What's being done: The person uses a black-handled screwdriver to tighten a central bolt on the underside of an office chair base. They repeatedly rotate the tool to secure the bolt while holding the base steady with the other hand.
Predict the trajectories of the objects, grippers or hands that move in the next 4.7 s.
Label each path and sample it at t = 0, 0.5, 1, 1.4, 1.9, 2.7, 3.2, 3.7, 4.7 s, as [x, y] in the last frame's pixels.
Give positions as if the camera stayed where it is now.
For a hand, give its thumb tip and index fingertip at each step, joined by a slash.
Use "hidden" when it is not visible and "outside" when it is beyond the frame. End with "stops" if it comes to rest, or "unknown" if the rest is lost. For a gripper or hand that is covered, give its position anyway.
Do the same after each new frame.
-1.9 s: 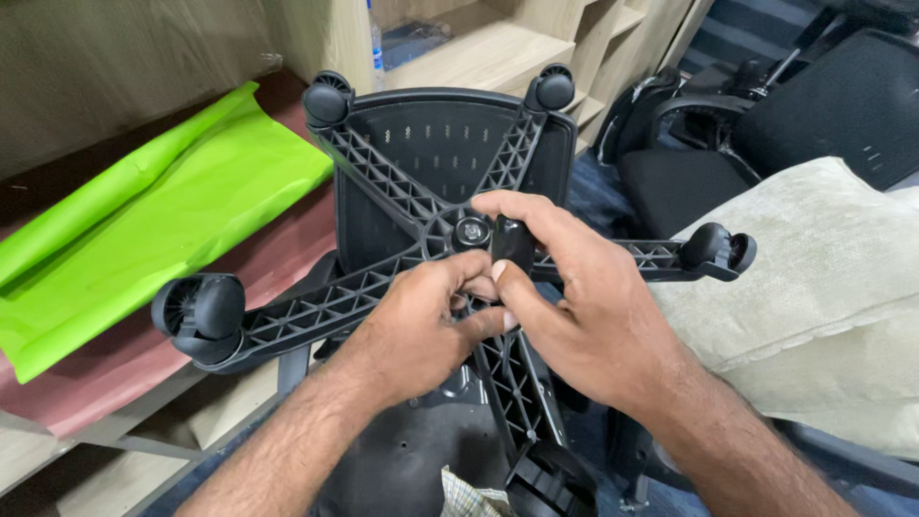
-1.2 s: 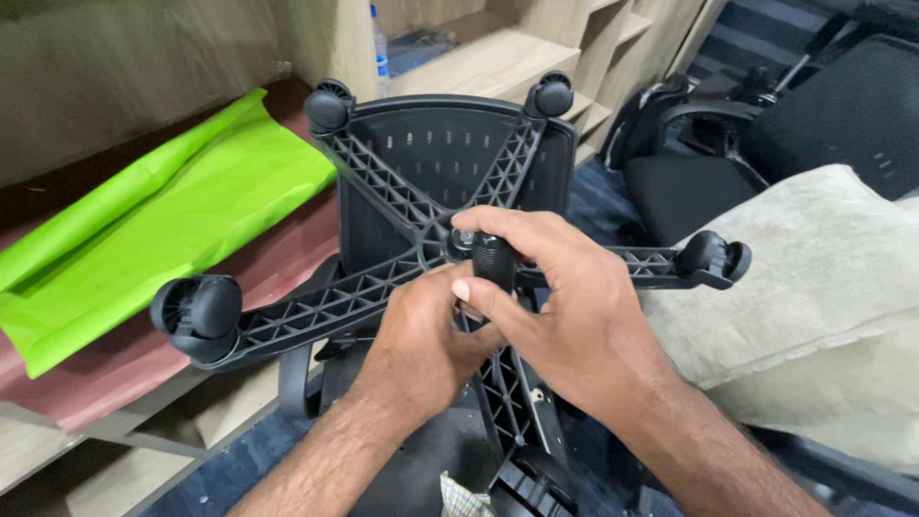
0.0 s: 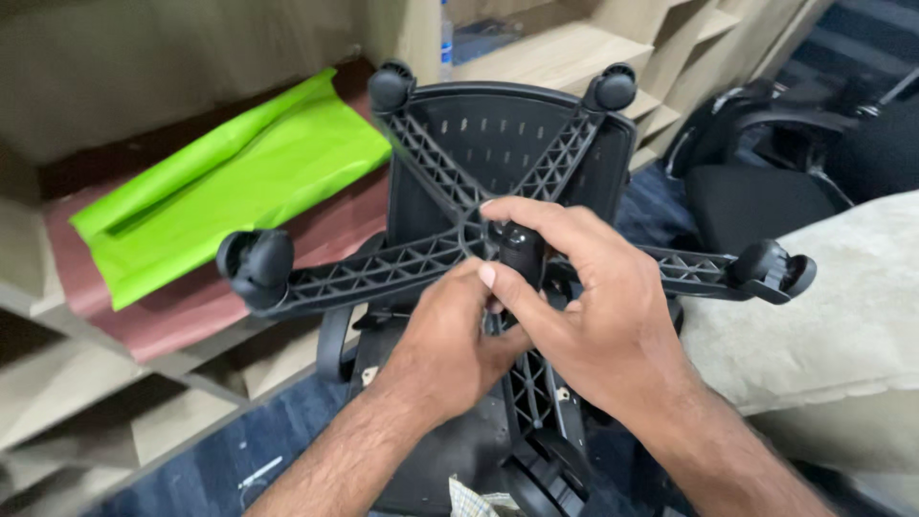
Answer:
black-handled screwdriver: [518, 261] [526, 257] [527, 260] [531, 256] [542, 257] [527, 267] [518, 266] [522, 262] [560, 208]
left hand: [544, 316]/[523, 279] [523, 316]/[528, 276] [516, 314]/[516, 277] [510, 325]/[526, 300] [531, 327]/[539, 310] [520, 328]/[496, 286] [504, 332]/[508, 301] [492, 321]/[514, 258] [565, 275]/[561, 256]
right hand: [497, 276]/[499, 210] [501, 266]/[512, 201] [489, 255]/[512, 195] [509, 264]/[517, 183] [533, 271]/[531, 185] [498, 282]/[497, 209] [482, 277]/[495, 204] [487, 270]/[502, 185] [543, 240]/[551, 140]

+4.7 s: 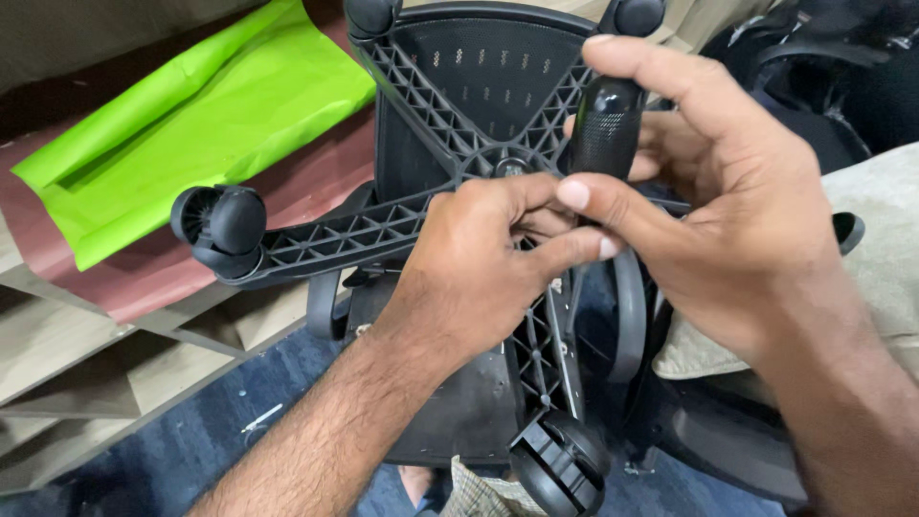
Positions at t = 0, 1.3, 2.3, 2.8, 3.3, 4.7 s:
black-handled screwdriver: [600, 155] [606, 171] [566, 175] [574, 176] [571, 182] [588, 170]
left hand: [600, 238]/[593, 214] [542, 306]/[543, 297] [536, 298]/[532, 280] [534, 298]/[543, 261] [539, 297]/[530, 278] [593, 243]/[578, 215]
right hand: [577, 197]/[596, 64] [576, 189]/[625, 64] [547, 195]/[552, 106] [569, 188]/[564, 115] [540, 186]/[557, 105] [583, 181]/[580, 100]

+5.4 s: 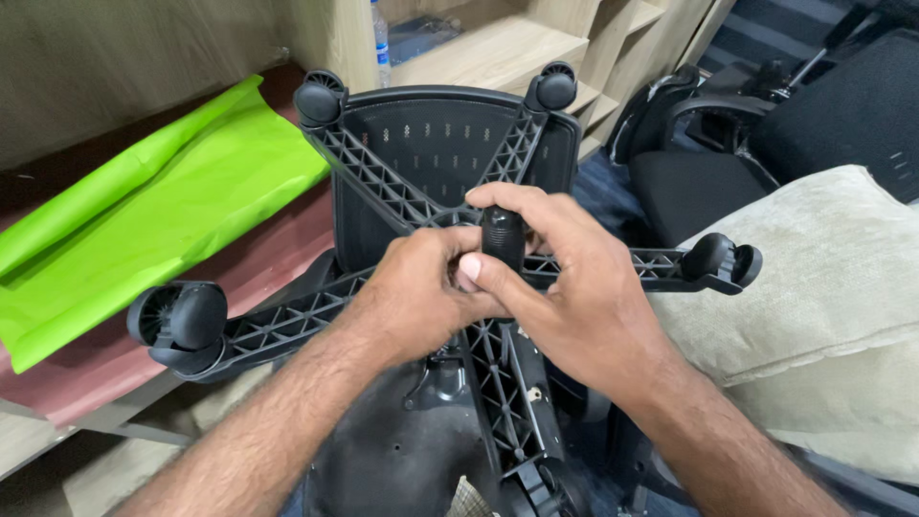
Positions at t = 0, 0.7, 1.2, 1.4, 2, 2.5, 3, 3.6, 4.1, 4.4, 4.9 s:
black-handled screwdriver: [501, 248] [509, 240] [492, 202] [484, 201] [469, 223] [480, 218] [490, 233] [499, 248] [505, 249] [487, 242] [484, 239]
left hand: [511, 302]/[497, 272] [520, 309]/[520, 262] [499, 273]/[479, 267] [502, 269]/[488, 254] [486, 288]/[464, 276] [495, 284]/[492, 261] [499, 293]/[494, 274] [497, 309]/[503, 284] [490, 323]/[491, 300] [489, 306]/[500, 264] [486, 303]/[470, 291]
right hand: [475, 269]/[480, 198] [483, 249]/[482, 174] [480, 220]/[473, 129] [473, 225]/[461, 135] [458, 238]/[446, 170] [470, 231]/[462, 172] [476, 248]/[466, 170] [474, 263]/[479, 187] [477, 265]/[485, 193] [457, 254]/[463, 174] [453, 252]/[457, 182]

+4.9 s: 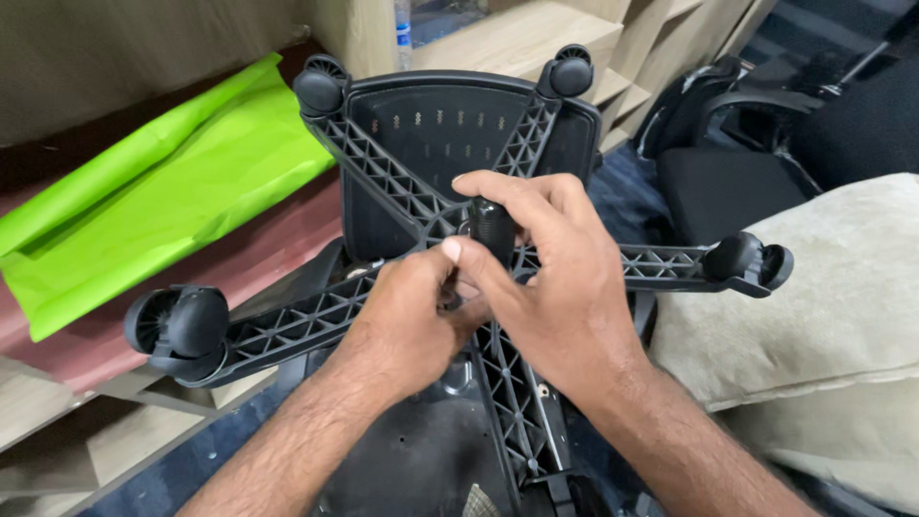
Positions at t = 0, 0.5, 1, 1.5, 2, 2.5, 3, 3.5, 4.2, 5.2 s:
black-handled screwdriver: [490, 237] [509, 234] [506, 239] [506, 239] [506, 235] [510, 231] [514, 242] [517, 238] [520, 241] [530, 242]
left hand: [489, 302]/[473, 288] [502, 300]/[484, 282] [503, 305]/[478, 299] [506, 307]/[489, 296] [508, 303]/[509, 280] [518, 296]/[511, 279] [525, 310]/[501, 286] [530, 306]/[521, 273] [523, 299]/[518, 266] [539, 314]/[516, 267]
right hand: [454, 250]/[462, 177] [487, 250]/[489, 182] [492, 259]/[485, 184] [490, 259]/[493, 184] [494, 251]/[491, 175] [499, 250]/[502, 179] [489, 274]/[505, 167] [498, 269]/[507, 168] [482, 256]/[503, 178] [500, 252]/[504, 183]

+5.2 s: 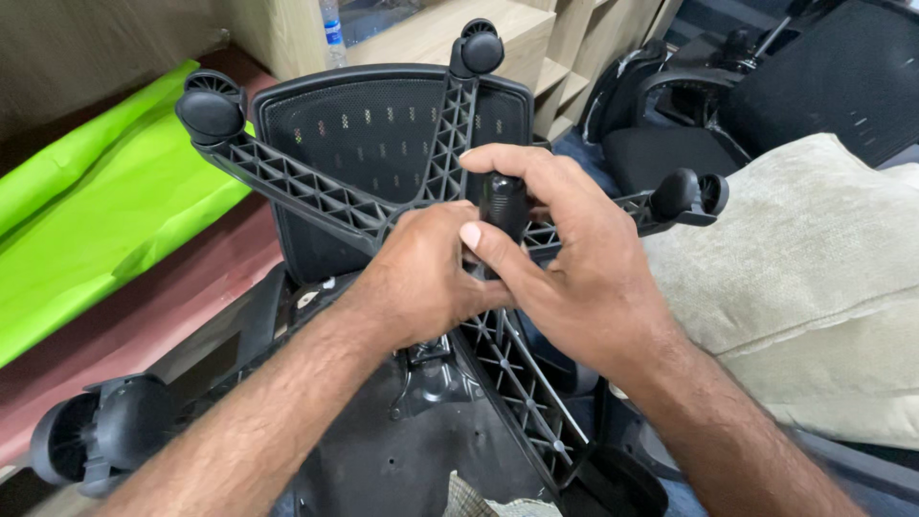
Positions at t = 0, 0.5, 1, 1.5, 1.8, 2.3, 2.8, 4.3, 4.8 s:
black-handled screwdriver: [503, 220] [507, 222] [501, 214] [514, 219] [514, 213] [513, 212] [514, 173] [480, 199] [475, 210]
left hand: [519, 292]/[490, 249] [526, 295]/[528, 241] [530, 281]/[534, 220] [512, 293]/[505, 264] [525, 286]/[526, 265] [513, 287]/[529, 262] [514, 252]/[506, 238] [490, 285]/[491, 253] [492, 290]/[478, 280]
right hand: [475, 231]/[471, 159] [474, 232]/[472, 160] [483, 233]/[478, 162] [483, 234]/[483, 152] [504, 234]/[489, 145] [495, 226]/[484, 147] [478, 198]/[501, 93] [473, 216]/[460, 145] [452, 229]/[442, 145]

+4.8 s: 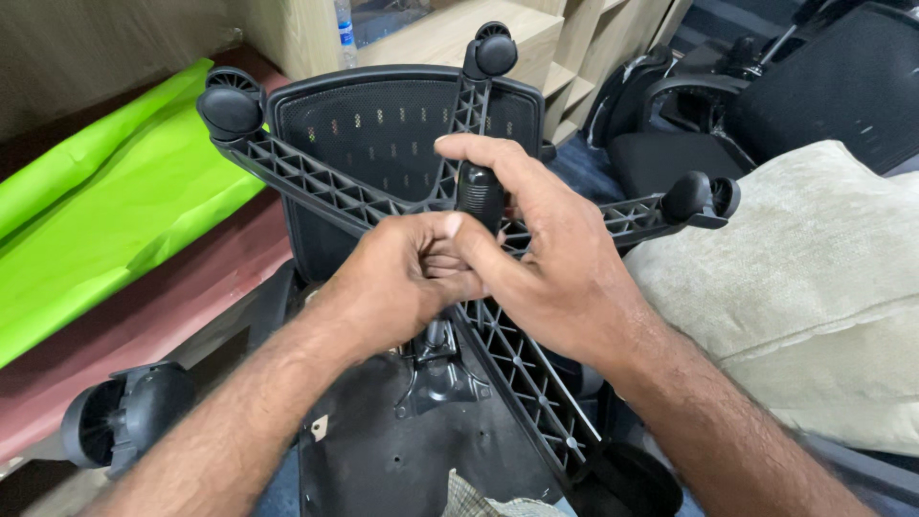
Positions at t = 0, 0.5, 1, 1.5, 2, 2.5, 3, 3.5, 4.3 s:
black-handled screwdriver: [478, 207] [488, 199] [478, 205] [481, 203] [484, 189] [496, 183] [505, 190] [509, 184] [500, 202]
left hand: [494, 286]/[480, 277] [494, 278]/[502, 257] [497, 276]/[489, 263] [492, 276]/[502, 254] [493, 275]/[477, 266] [514, 261]/[506, 250] [508, 262]/[518, 239] [516, 265]/[510, 258] [496, 268]/[498, 248]
right hand: [456, 223]/[448, 143] [472, 214]/[459, 132] [463, 222]/[448, 133] [470, 220]/[452, 136] [463, 215]/[462, 105] [480, 207]/[475, 109] [495, 209]/[480, 131] [496, 199]/[481, 138] [480, 212]/[471, 150]

